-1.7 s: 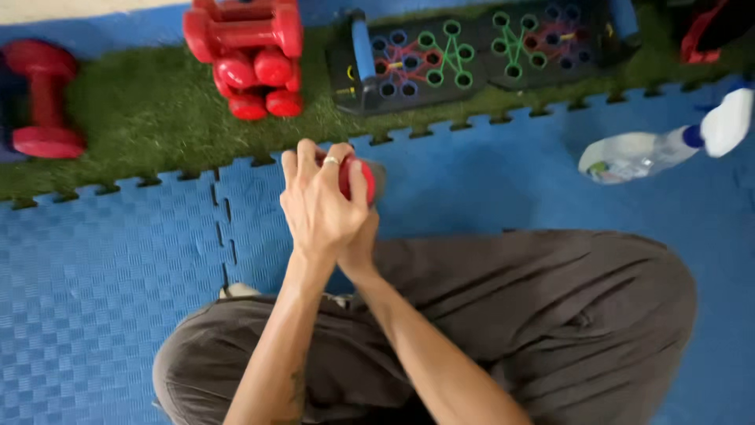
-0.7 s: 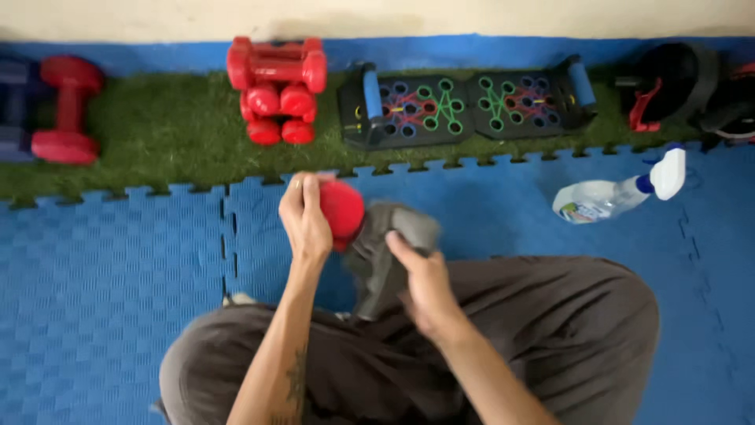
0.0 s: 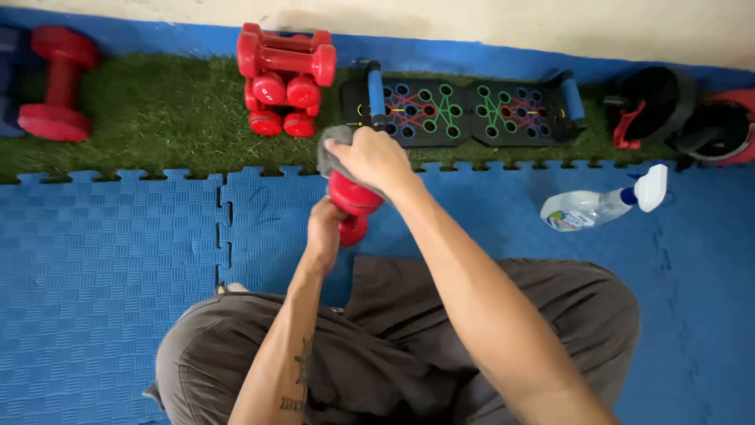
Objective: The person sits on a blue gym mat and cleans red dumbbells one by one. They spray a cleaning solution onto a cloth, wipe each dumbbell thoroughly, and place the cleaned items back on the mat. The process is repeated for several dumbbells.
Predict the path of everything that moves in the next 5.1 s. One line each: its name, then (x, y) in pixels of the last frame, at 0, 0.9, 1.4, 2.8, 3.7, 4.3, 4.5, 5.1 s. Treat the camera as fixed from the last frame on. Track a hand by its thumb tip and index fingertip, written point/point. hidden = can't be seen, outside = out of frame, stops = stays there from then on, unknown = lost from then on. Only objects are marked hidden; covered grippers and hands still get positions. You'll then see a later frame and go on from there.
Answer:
small red dumbbell: (353, 208) (371, 220) (397, 244) (395, 210) (380, 191) (373, 201) (370, 204) (365, 211)
gray cloth: (342, 153) (416, 189) (406, 169) (390, 204) (385, 258) (368, 173) (358, 181) (375, 190)
left hand: (346, 217)/(353, 214) (405, 232)/(390, 203) (380, 266)/(360, 228) (379, 248)/(359, 196) (402, 202)/(379, 155) (362, 210)/(331, 156) (362, 217)/(340, 183) (377, 223)/(370, 222)
right hand: (325, 146)/(356, 156) (379, 168)/(402, 163) (414, 201)/(413, 200) (396, 235)/(374, 209) (386, 247)/(391, 232) (359, 219)/(353, 180) (349, 206)/(340, 172) (356, 159)/(352, 168)

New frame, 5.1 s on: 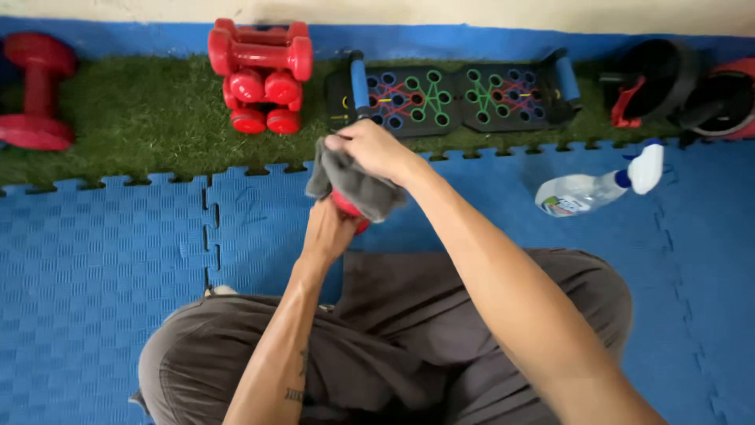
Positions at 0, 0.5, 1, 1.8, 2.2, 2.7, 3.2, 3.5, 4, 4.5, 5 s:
small red dumbbell: (348, 204) (349, 201) (332, 202) (320, 199) (339, 200) (348, 197) (363, 177) (368, 186) (365, 179) (364, 185) (363, 190)
gray cloth: (354, 183) (385, 269) (345, 180) (307, 209) (317, 201) (342, 203) (361, 225) (399, 196) (411, 160) (341, 163) (379, 147)
left hand: (362, 215)/(354, 215) (347, 212)/(346, 206) (347, 228)/(329, 182) (312, 200)/(310, 164) (331, 181)/(328, 161) (356, 223)/(359, 173) (370, 164)/(340, 154) (363, 158)/(368, 156) (362, 194)/(347, 149) (367, 198)/(363, 190) (372, 197)/(357, 188)
right hand: (331, 151)/(330, 161) (413, 230)/(409, 219) (349, 166)/(348, 156) (302, 242)/(295, 178) (303, 214)/(307, 191) (325, 220)/(317, 196) (357, 218)/(361, 203) (382, 194)/(377, 183) (441, 124)/(411, 132) (336, 184)/(333, 156) (347, 122)/(362, 116)

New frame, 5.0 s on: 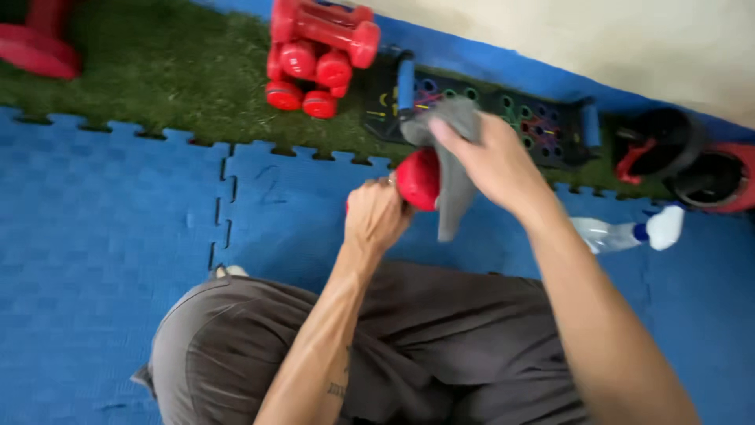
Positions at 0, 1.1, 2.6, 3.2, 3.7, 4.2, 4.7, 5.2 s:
small red dumbbell: (401, 192) (409, 208) (409, 200) (398, 224) (401, 220) (409, 207) (398, 215) (410, 209)
gray cloth: (452, 157) (470, 175) (398, 220) (428, 203) (445, 189) (383, 209) (432, 176) (415, 193)
left hand: (409, 202)/(395, 190) (413, 228)/(399, 213) (374, 254)/(360, 214) (386, 272)/(367, 218) (373, 261)/(371, 210) (364, 224)/(355, 204) (378, 257)/(358, 199) (374, 253)/(371, 188)
right hand: (432, 125)/(437, 121) (479, 130)/(489, 155) (397, 243)/(393, 219) (425, 197)/(435, 175) (445, 162)/(445, 158) (365, 206)/(370, 193) (433, 159)/(434, 145) (390, 234)/(383, 208)

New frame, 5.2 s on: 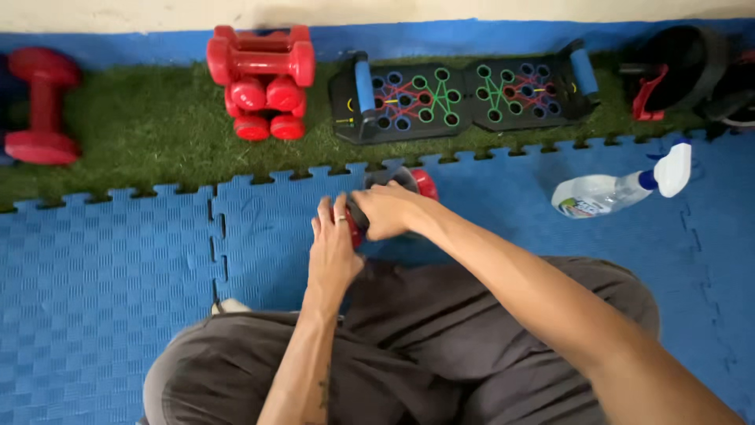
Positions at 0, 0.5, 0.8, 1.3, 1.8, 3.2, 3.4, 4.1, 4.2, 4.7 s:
small red dumbbell: (387, 207) (379, 187) (379, 198) (371, 181) (377, 207) (375, 217) (378, 216) (179, 124) (185, 113) (207, 102)
gray cloth: (383, 191) (396, 185) (420, 173) (360, 199) (366, 229) (509, 217) stops
left hand: (359, 258)/(341, 195) (344, 221)/(343, 200) (354, 244)/(346, 186) (352, 233)/(324, 169) (351, 240)/(343, 199) (358, 257)/(329, 207) (349, 258)/(330, 211) (153, 97)/(159, 67) (158, 77)/(170, 52) (198, 120)/(195, 115)
right hand: (370, 236)/(362, 212) (360, 210)/(352, 192) (416, 177)/(407, 150) (369, 198)/(348, 174) (387, 233)/(375, 224) (399, 231)/(404, 186) (393, 232)/(402, 191) (173, 153)/(198, 160) (170, 140)/(179, 150) (208, 165)/(230, 144)

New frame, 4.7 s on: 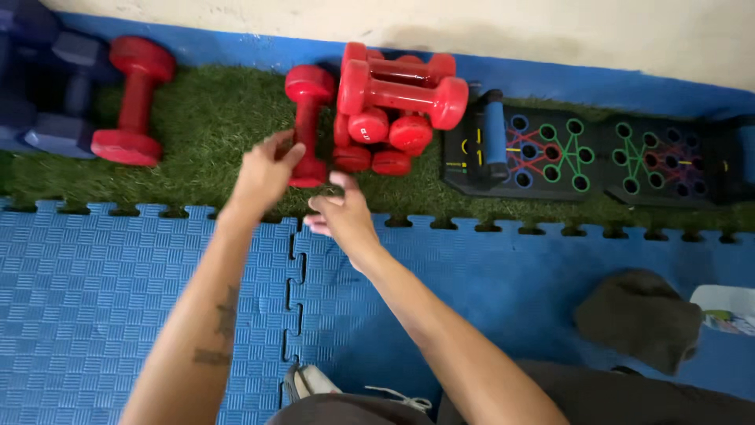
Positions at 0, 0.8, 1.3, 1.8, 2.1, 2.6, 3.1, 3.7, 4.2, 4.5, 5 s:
larger red dumbbell: (134, 102) (130, 100) (175, 142) outside (574, 419) outside hidden hidden hidden hidden hidden
gray cloth: (638, 319) (638, 319) (638, 319) (638, 319) (638, 319) (598, 308) (652, 389) outside outside outside outside
left hand: (302, 144)/(296, 134) (172, 157)/(141, 120) (200, 171)/(187, 147) (438, 342)/(415, 336) (503, 330)/(471, 320) (550, 422)/(555, 366) (638, 415)/(626, 424) outside outside outside outside
right hand: (310, 200)/(330, 174) (452, 260)/(439, 237) (461, 272)/(444, 246) (469, 352)/(458, 306) (608, 305)/(593, 288) (644, 329)/(627, 310) outside/(634, 311) outside outside outside outside

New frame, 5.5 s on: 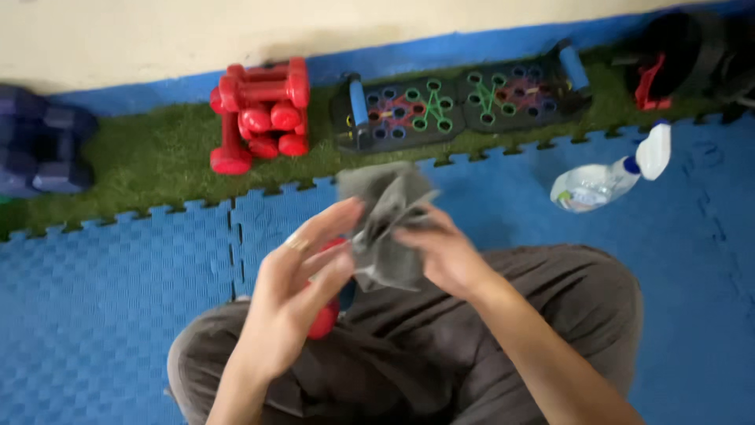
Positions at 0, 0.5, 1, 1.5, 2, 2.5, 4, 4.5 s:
larger red dumbbell: (324, 290) (313, 272) (325, 222) (328, 216) (325, 223) (352, 220) (368, 223) (366, 230)
gray cloth: (387, 224) (333, 263) (358, 254) (409, 182) (320, 188) (415, 192) (469, 230) (469, 230)
clear spray bottle: (606, 181) (606, 181) (606, 181) (606, 181) (606, 181) (606, 181) (559, 184) (479, 212)
left hand: (359, 266)/(359, 209) (324, 308)/(306, 245) (350, 223)/(316, 194) (332, 191)/(316, 167) (326, 218)/(329, 178) (383, 231)/(358, 200) (386, 256)/(371, 201) (372, 258)/(354, 212)
right hand: (395, 231)/(383, 206) (347, 279)/(338, 268) (313, 239)/(327, 221) (396, 209)/(400, 165) (317, 183)/(321, 177) (425, 127)/(428, 147) (529, 176)/(540, 142) (441, 225)/(433, 196)

